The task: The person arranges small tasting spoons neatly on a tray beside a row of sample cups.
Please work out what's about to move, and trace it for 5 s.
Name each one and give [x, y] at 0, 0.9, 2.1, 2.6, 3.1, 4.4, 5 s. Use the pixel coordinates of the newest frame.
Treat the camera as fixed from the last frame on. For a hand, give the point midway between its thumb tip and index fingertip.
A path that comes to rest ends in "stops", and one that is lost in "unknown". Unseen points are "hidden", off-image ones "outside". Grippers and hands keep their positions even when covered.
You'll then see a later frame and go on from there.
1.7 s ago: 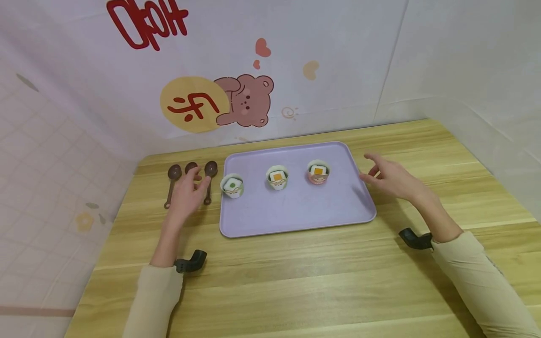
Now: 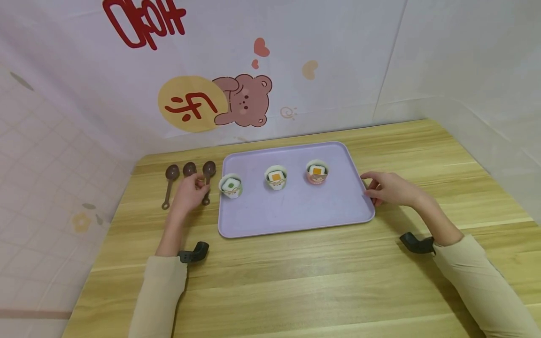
brown plastic spoon: [208, 180] [208, 181] [206, 175] [206, 170] [209, 167] [225, 165] [233, 165]
left hand: [206, 181] [207, 185] [205, 177] [206, 173] [210, 171] [226, 170] [234, 170]

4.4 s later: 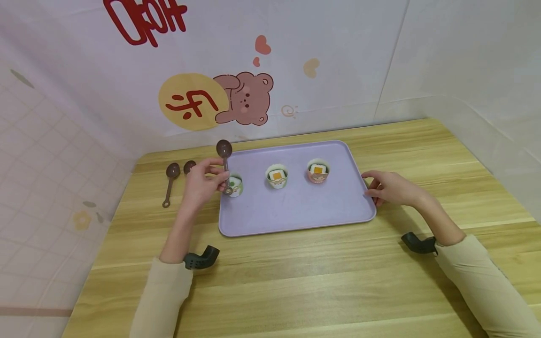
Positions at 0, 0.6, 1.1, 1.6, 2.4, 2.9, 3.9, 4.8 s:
brown plastic spoon: [226, 163] [234, 163] [237, 163] [244, 165] [251, 169] [256, 172] [261, 176] [263, 181]
left hand: [226, 169] [235, 168] [238, 169] [246, 171] [253, 173] [257, 176] [263, 177] [265, 183]

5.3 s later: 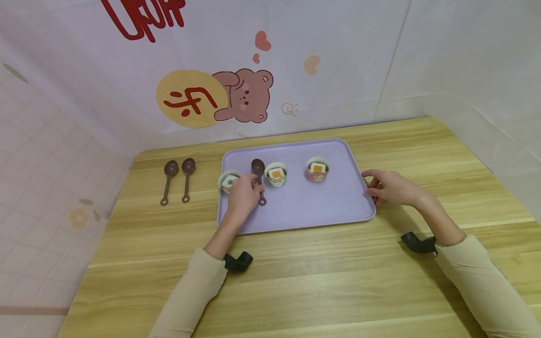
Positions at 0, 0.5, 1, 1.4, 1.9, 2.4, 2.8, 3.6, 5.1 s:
left hand: [262, 182] [260, 182] [259, 182] [259, 178] [257, 173] [254, 168] [251, 165] [237, 157] [202, 149]

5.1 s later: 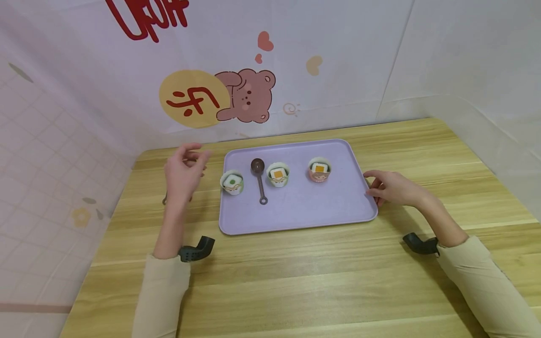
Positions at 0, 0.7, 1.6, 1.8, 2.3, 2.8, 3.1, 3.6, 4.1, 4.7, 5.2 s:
left hand: [204, 149] [194, 150] [184, 159] [183, 161] [182, 166] [182, 173] [183, 175] [186, 181] stops

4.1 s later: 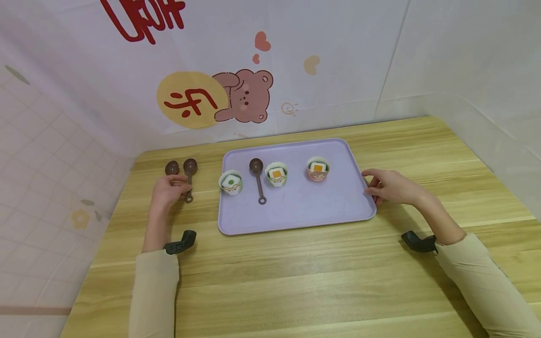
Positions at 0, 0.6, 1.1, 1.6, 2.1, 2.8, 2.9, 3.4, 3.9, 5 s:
brown plastic spoon: [190, 178] [190, 179] [189, 179] [187, 174] [189, 169] [195, 161] [196, 160] [203, 158] [208, 154] [221, 150]
left hand: [187, 183] [188, 184] [187, 184] [186, 179] [188, 175] [196, 168] [198, 167] [204, 165] [209, 163] [222, 159]

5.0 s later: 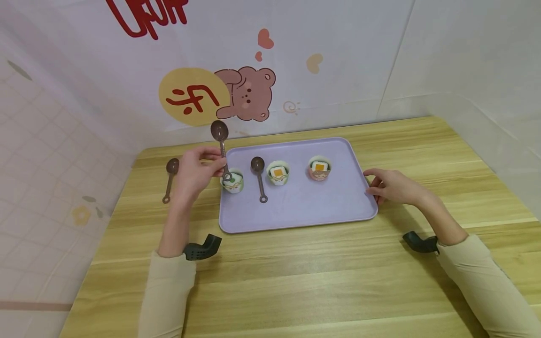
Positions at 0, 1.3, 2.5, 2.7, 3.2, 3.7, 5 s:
brown plastic spoon: [223, 147] [244, 152] [267, 158] [270, 158] [277, 158] [284, 159] [299, 165]
left hand: [223, 157] [244, 162] [268, 167] [271, 167] [278, 167] [286, 167] [301, 171]

